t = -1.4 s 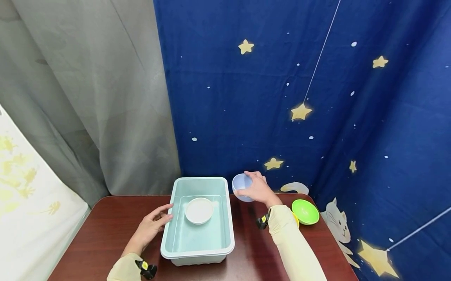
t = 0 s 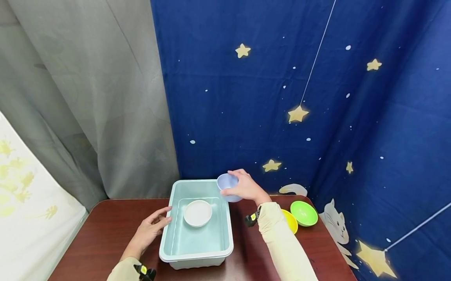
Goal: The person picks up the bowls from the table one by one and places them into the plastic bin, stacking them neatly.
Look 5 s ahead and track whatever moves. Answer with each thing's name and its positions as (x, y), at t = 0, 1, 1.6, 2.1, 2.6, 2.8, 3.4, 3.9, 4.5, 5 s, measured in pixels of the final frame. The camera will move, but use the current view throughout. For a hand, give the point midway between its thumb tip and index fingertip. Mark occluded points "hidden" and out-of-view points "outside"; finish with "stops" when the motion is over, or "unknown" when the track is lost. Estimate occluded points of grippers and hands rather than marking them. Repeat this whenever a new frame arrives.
light blue bowl: (230, 187) (218, 186) (211, 190) (206, 195) (203, 197) (202, 198) (198, 203) stops
right hand: (221, 183) (208, 180) (201, 184) (196, 191) (194, 193) (192, 194) (189, 198) stops

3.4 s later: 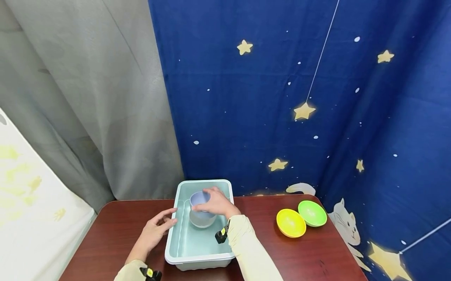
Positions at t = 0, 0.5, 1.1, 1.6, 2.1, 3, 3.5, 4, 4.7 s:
right hand: (194, 199) (194, 201) (195, 199) (194, 200) (191, 202) (193, 207) (192, 209) stops

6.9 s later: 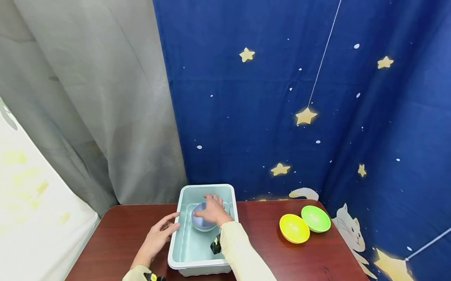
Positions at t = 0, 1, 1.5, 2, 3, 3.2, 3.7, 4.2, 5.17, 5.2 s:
right hand: (194, 205) (208, 188) (226, 185) (243, 190) (274, 211) (281, 214) (282, 221) (281, 226) (285, 227) (285, 227)

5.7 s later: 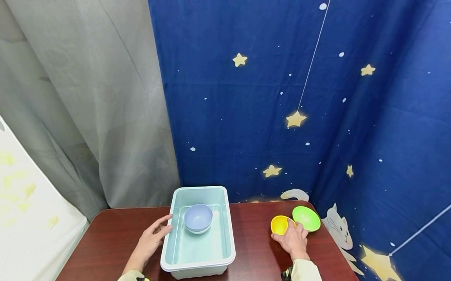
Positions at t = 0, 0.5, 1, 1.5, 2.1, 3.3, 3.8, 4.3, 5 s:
yellow bowl: (285, 229) (282, 229) (281, 229) (280, 229) (279, 231) (275, 224) (272, 221) (268, 216) (261, 213)
right hand: (278, 228) (275, 226) (273, 227) (272, 227) (272, 227) (267, 219) (265, 216) (260, 211) (252, 208)

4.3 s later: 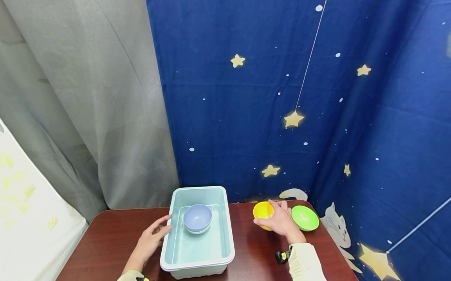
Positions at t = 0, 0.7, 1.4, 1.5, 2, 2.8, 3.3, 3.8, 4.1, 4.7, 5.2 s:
yellow bowl: (266, 215) (260, 212) (250, 209) (248, 208) (236, 205) (222, 206) (213, 205) (206, 204) (203, 205) (201, 207) (197, 211)
right hand: (259, 211) (251, 207) (242, 205) (239, 204) (227, 201) (213, 202) (204, 203) (197, 203) (192, 205) (192, 205) (189, 208)

